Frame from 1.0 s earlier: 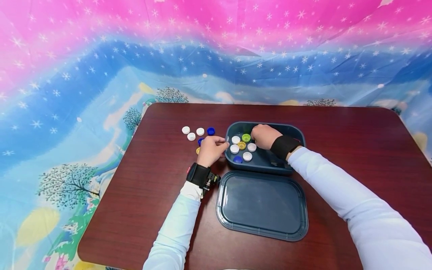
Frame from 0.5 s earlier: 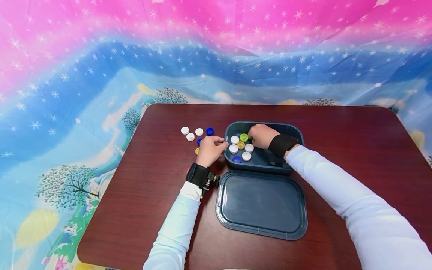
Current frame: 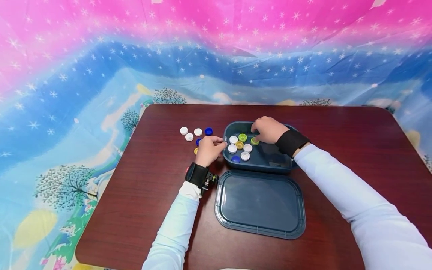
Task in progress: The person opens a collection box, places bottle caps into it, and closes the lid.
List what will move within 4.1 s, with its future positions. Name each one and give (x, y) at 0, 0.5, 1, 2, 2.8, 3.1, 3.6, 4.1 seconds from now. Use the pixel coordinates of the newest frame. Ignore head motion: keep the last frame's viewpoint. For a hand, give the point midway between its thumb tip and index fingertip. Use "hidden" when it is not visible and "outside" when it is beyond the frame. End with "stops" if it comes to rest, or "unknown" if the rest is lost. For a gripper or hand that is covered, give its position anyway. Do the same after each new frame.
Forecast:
left hand: (226, 142) (226, 142) (227, 142) (227, 142) (227, 141) (209, 132) (184, 125) (189, 131)
right hand: (254, 137) (278, 129) (304, 136) (301, 142) stops

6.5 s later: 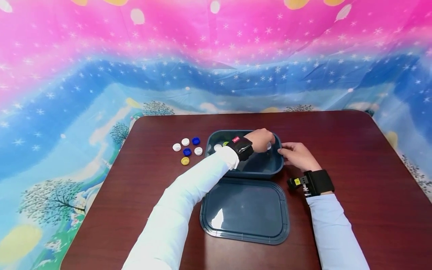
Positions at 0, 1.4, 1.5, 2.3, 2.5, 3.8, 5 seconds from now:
white bottle cap: (177, 147) (177, 147) (177, 147) (177, 147) (177, 147) (177, 146) (180, 135)
left hand: (272, 147) (272, 149) (272, 148) (248, 129) (222, 124) (180, 145) (182, 134)

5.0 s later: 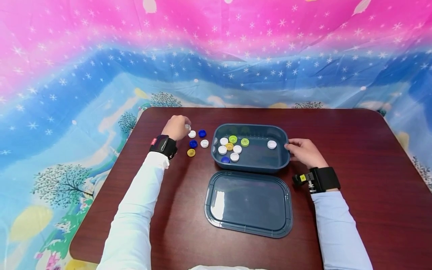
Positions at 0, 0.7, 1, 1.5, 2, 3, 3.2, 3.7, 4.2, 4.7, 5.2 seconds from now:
white bottle cap: (188, 127) (232, 120) (251, 130) (266, 139) hidden hidden (261, 143) stops
left hand: (190, 127) (236, 122) (255, 131) (265, 141) (266, 144) (268, 143) (266, 142) (255, 128) (223, 121) (198, 126) (195, 131)

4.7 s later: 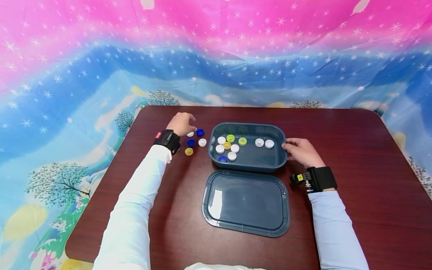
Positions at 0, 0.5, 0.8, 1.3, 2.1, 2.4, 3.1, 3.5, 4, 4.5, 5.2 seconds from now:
white bottle cap: (190, 133) (191, 133) (192, 131) (192, 131) (192, 123) (197, 117) (228, 117) (246, 128) (252, 137) hidden hidden
left hand: (196, 125) (192, 130) (195, 131) (194, 132) (194, 123) (199, 116) (231, 117) (248, 126) (253, 138) stops

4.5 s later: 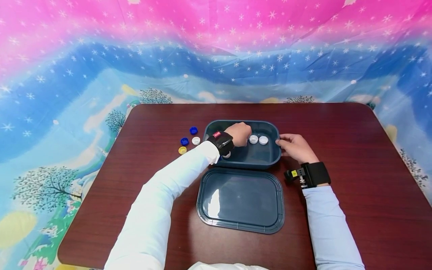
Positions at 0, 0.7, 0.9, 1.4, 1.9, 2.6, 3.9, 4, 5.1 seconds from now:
left hand: (246, 140) (247, 138) (247, 138) (247, 140) (248, 139) (233, 121) (197, 127) stops

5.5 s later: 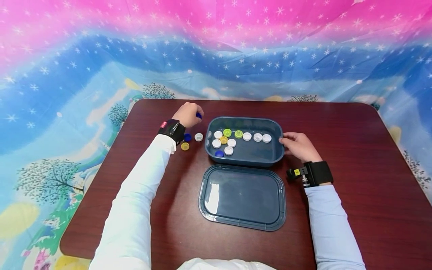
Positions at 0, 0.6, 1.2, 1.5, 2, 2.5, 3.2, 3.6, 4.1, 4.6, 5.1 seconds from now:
blue bottle cap: (199, 116) (223, 112) (257, 129) (266, 139) (269, 145) hidden hidden hidden (265, 148) stops
left hand: (202, 117) (229, 114) (261, 133) (269, 143) (271, 149) (270, 150) (271, 150) (273, 148) (261, 134) (223, 113) (201, 125)

